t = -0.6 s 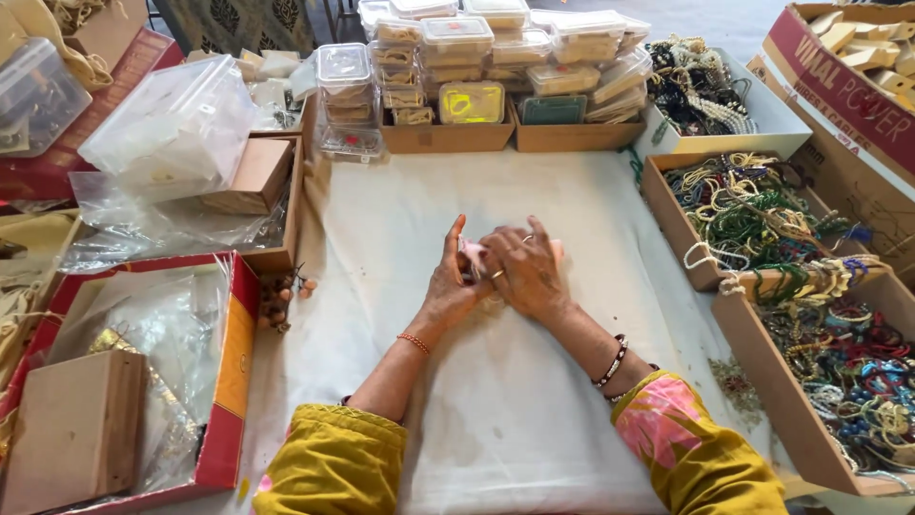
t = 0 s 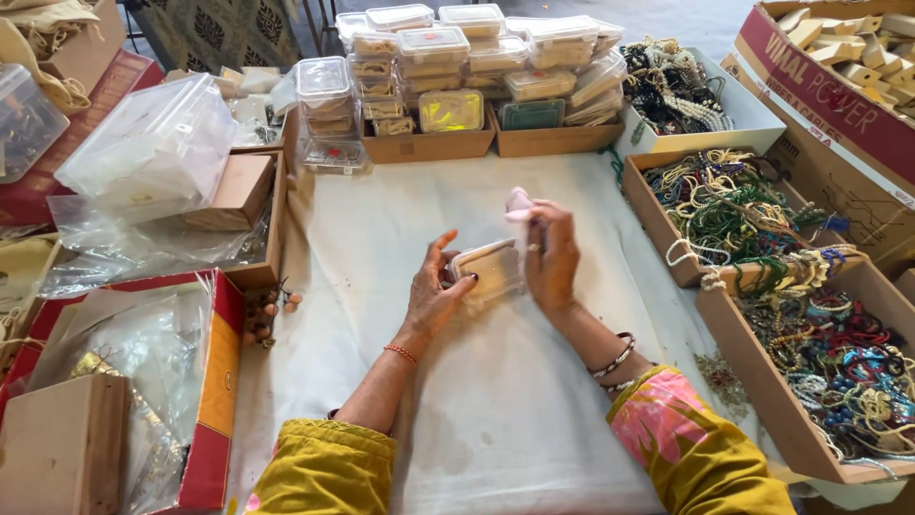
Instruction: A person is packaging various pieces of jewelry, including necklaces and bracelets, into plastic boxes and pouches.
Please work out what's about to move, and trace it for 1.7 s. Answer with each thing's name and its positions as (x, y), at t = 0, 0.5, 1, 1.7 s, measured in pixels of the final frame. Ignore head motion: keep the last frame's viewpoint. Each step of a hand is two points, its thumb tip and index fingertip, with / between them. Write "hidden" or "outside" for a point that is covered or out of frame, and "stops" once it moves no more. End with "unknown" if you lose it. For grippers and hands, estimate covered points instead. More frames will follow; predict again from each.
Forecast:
small clear plastic box with beige contents: (486, 272) (490, 273) (461, 243) (467, 252)
pale pink cloth: (520, 212) (504, 217) (499, 280) (501, 282)
left hand: (473, 280)/(452, 231) (481, 284)/(456, 234) (442, 252)/(432, 227) (448, 256)/(437, 228)
right hand: (525, 224)/(526, 218) (523, 228)/(520, 229) (501, 240)/(496, 224) (505, 257)/(495, 231)

